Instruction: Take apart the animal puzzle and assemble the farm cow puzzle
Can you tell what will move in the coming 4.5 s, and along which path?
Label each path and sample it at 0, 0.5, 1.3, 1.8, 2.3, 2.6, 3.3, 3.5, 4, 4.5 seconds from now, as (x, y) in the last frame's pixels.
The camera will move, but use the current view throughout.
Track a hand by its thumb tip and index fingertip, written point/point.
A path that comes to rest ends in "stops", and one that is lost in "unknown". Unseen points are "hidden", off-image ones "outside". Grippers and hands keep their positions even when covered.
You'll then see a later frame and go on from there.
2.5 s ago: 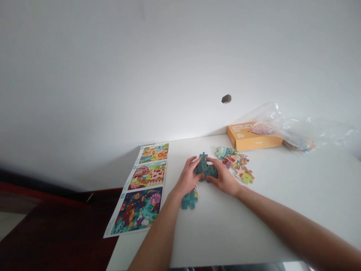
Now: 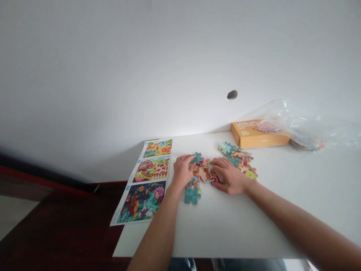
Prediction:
mint and red corner puzzle piece: hidden hidden hidden hidden hidden hidden (207, 196) (214, 205) stops
left hand: (193, 164)/(196, 157) (184, 157)/(186, 154) (194, 164)/(196, 157) (197, 164)/(196, 155) (197, 164)/(196, 156) (200, 167)/(198, 158) (199, 177)/(203, 171) (198, 180)/(204, 173) (198, 179)/(202, 176) (197, 178)/(201, 176)
right hand: (215, 185)/(210, 175) (214, 185)/(207, 173) (215, 182)/(204, 173) (210, 188)/(204, 175) (214, 179)/(211, 175) (209, 193)/(199, 181) (211, 192)/(208, 195) (212, 193)/(208, 193) (207, 192)/(204, 189) (206, 198)/(204, 190)

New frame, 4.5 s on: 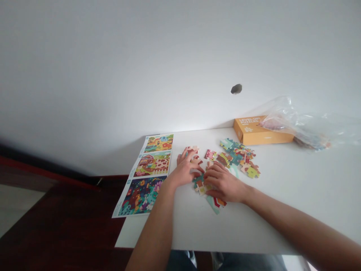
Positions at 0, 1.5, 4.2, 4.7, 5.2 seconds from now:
plain mint puzzle piece: hidden (191, 177) hidden (182, 157) (182, 157)
red barn window puzzle piece: hidden hidden (224, 172) (224, 172) (215, 176)
left hand: (198, 174)/(202, 172) (192, 180)/(193, 172) (197, 160)/(198, 155) (218, 185)/(221, 171) (212, 178)/(217, 167)

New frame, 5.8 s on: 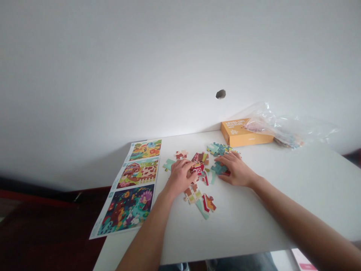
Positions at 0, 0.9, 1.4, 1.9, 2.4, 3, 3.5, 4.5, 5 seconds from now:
cow-spot puzzle piece: (181, 155) (181, 155) (181, 155) (181, 155) (181, 155) (174, 154) (169, 154) stops
purple, orange and red puzzle piece: hidden hidden (227, 176) (229, 192) stops
left hand: (195, 172)/(197, 164) (205, 186)/(208, 183) (204, 184)/(206, 179) (202, 180)/(205, 172) (203, 182)/(208, 170) (200, 177)/(199, 162) (198, 171)/(197, 157) (198, 163)/(194, 162) (193, 162)/(193, 161)
right hand: (220, 175)/(215, 162) (214, 171)/(212, 166) (221, 163)/(219, 159) (221, 157)/(219, 149) (222, 159)/(213, 151) (218, 152)/(216, 150) (212, 159)/(208, 153) (210, 160)/(209, 159) (216, 152)/(217, 155)

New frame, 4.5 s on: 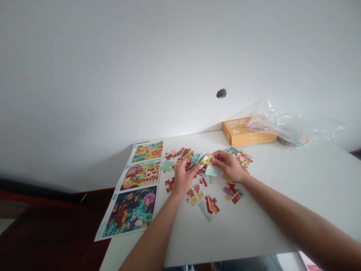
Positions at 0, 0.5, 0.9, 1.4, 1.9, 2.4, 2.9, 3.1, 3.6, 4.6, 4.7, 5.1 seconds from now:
red roof puzzle piece: hidden hidden hidden hidden (231, 153) (228, 148) (221, 151) stops
green and brown puzzle piece: hidden hidden hidden hidden hidden hidden hidden hidden hidden (224, 185) (225, 183) (225, 173)
left hand: (200, 164)/(196, 163) (195, 163)/(195, 161) (197, 169)/(203, 164) (200, 181)/(208, 170) (206, 186)/(212, 174) (208, 190)/(211, 185) (207, 190)/(212, 185) (207, 188)/(211, 184) (208, 190)/(214, 182) (216, 197)/(219, 186) (214, 195)/(217, 184) (212, 190)/(214, 176)
right hand: (212, 160)/(212, 160) (218, 153)/(219, 155) (220, 154)/(220, 151) (229, 162)/(227, 152) (233, 158)/(231, 148) (229, 150)/(227, 151) (238, 157)/(232, 150) (241, 160)/(230, 155) (228, 170)/(224, 166) (228, 192)/(222, 177) (228, 190)/(224, 174) (230, 174)/(230, 174)

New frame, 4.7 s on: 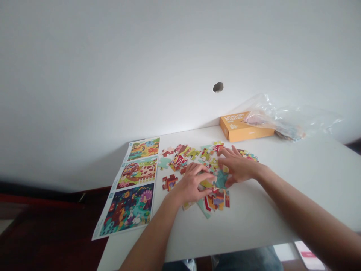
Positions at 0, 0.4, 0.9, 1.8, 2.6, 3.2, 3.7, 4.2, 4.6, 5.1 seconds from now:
green and brown puzzle piece: (222, 179) (221, 169) (224, 184) stops
left hand: (212, 191)/(215, 179) (209, 186)/(211, 172) (207, 186)/(211, 174) (206, 175)/(206, 159) (207, 179)/(209, 166) (207, 178)/(209, 169) (207, 180)/(209, 173) (207, 180)/(209, 172) stops
right hand: (226, 185)/(221, 170) (227, 170)/(228, 170) (234, 170)/(225, 169) (209, 167)/(211, 168) (214, 155)/(211, 149) (212, 161)/(204, 152) (213, 166)/(203, 155) (211, 163)/(205, 152) (210, 157)/(205, 154) (208, 158)/(206, 152)

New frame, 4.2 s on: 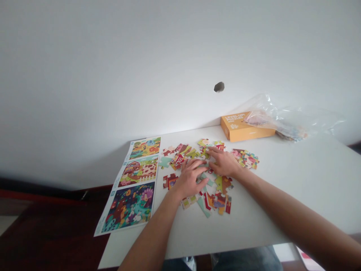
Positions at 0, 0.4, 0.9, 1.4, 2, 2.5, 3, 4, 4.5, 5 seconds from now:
multicolored teal-backed puzzle piece: hidden hidden hidden hidden (259, 162) (270, 160) (258, 184) (267, 204) (278, 202) (257, 205)
left hand: (207, 179)/(210, 171) (207, 178)/(209, 169) (207, 178)/(209, 168) (206, 176)/(208, 166) (206, 178)/(210, 166) (206, 178)/(209, 168) (206, 179)/(209, 168) (200, 170)/(202, 163) (204, 174)/(204, 161) (204, 175)/(205, 161)
right hand: (211, 163)/(206, 151) (210, 157)/(206, 153) (209, 157)/(207, 152) (209, 158)/(205, 150) (253, 166)/(259, 160) (274, 164)/(266, 156) (268, 192)/(262, 164) (259, 198)/(260, 187) (274, 205)/(281, 201) (261, 216)/(251, 192)

